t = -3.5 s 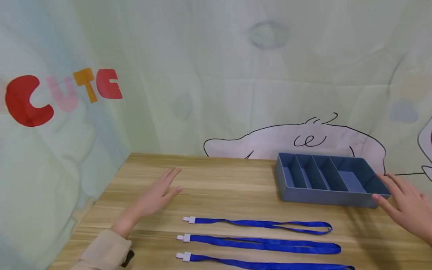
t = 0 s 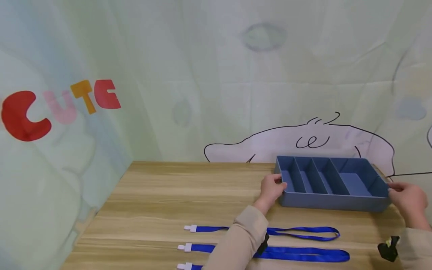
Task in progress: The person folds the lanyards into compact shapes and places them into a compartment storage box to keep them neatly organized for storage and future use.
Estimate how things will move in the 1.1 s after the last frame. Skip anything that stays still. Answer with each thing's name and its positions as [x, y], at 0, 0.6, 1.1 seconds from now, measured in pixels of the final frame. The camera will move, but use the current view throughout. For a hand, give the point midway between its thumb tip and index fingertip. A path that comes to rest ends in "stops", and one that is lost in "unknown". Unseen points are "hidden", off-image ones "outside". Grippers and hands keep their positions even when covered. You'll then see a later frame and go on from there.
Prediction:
blue-gray compartment storage box: [331, 183] [322, 184] [309, 186]
left hand: [276, 180] [267, 181] [252, 182]
right hand: [381, 187] [367, 188] [354, 191]

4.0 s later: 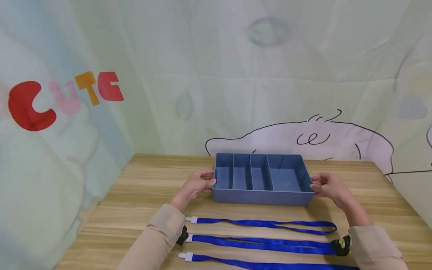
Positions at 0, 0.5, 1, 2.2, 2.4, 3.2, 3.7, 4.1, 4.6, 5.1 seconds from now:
blue lanyard with white clip: [263, 224] [263, 224] [263, 224] [263, 224] [262, 224] [262, 220] [267, 215] [270, 213] [265, 206] [263, 204]
left hand: [207, 176] [202, 177] [199, 177] [193, 216] [194, 218] [189, 215] [188, 210] [187, 205] [185, 194] [179, 191]
right hand: [301, 184] [296, 185] [293, 186] [310, 219] [309, 222] [315, 220] [329, 216] [340, 218] stops

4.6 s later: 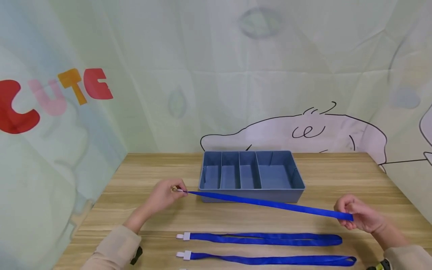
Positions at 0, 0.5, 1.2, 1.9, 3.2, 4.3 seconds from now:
blue lanyard with white clip: [262, 202] [260, 201] [261, 194] [268, 201] [253, 210] [260, 213]
left hand: [180, 194] [174, 190] [181, 189] [193, 188] [243, 188] [236, 179]
right hand: [333, 212] [335, 209] [330, 194] [333, 166] [252, 172] [244, 199]

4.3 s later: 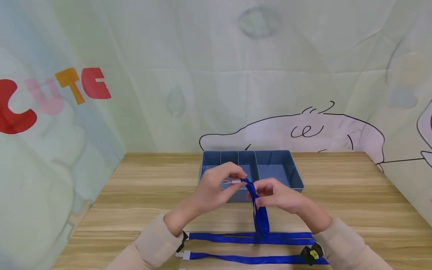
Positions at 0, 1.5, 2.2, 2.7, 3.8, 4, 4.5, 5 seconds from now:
blue lanyard with white clip: [260, 212] [259, 178] [257, 177] [256, 181] [258, 197] [258, 199] [254, 202] [251, 203]
left hand: [237, 179] [212, 182] [211, 184] [211, 187] [224, 189] [231, 190] [242, 190] [243, 190]
right hand: [244, 199] [291, 176] [288, 170] [285, 174] [272, 176] [265, 178] [247, 183] [243, 185]

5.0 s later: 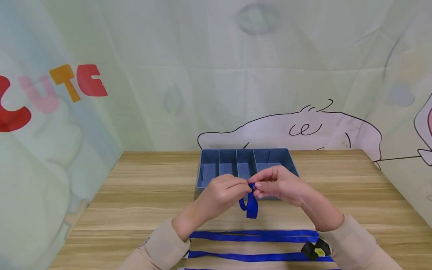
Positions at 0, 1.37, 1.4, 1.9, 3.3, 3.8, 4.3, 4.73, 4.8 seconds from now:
blue lanyard with white clip: [250, 202] [254, 201] [254, 201] [259, 199] [251, 181] [251, 185] [253, 188] [248, 194] [248, 194]
left hand: [242, 189] [240, 183] [240, 183] [240, 183] [231, 174] [227, 185] [227, 194] [225, 196] [224, 196]
right hand: [242, 184] [244, 177] [243, 177] [239, 179] [249, 182] [257, 188] [255, 181] [252, 186] [253, 187]

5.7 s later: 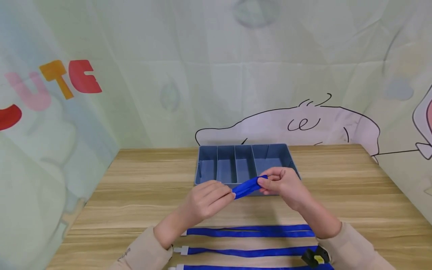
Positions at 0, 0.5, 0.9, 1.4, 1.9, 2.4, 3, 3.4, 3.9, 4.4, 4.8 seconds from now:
blue lanyard with white clip: [248, 187] [248, 191] [251, 195] [256, 203] [254, 203] [257, 202] [254, 194] [248, 182] [248, 190] [250, 189] [247, 185]
left hand: [225, 193] [225, 197] [232, 202] [243, 199] [244, 196] [246, 194] [242, 186] [237, 182] [236, 194] [237, 193] [231, 188]
right hand: [248, 179] [252, 183] [252, 187] [244, 195] [244, 194] [243, 194] [245, 183] [245, 180] [244, 187] [245, 184] [250, 178]

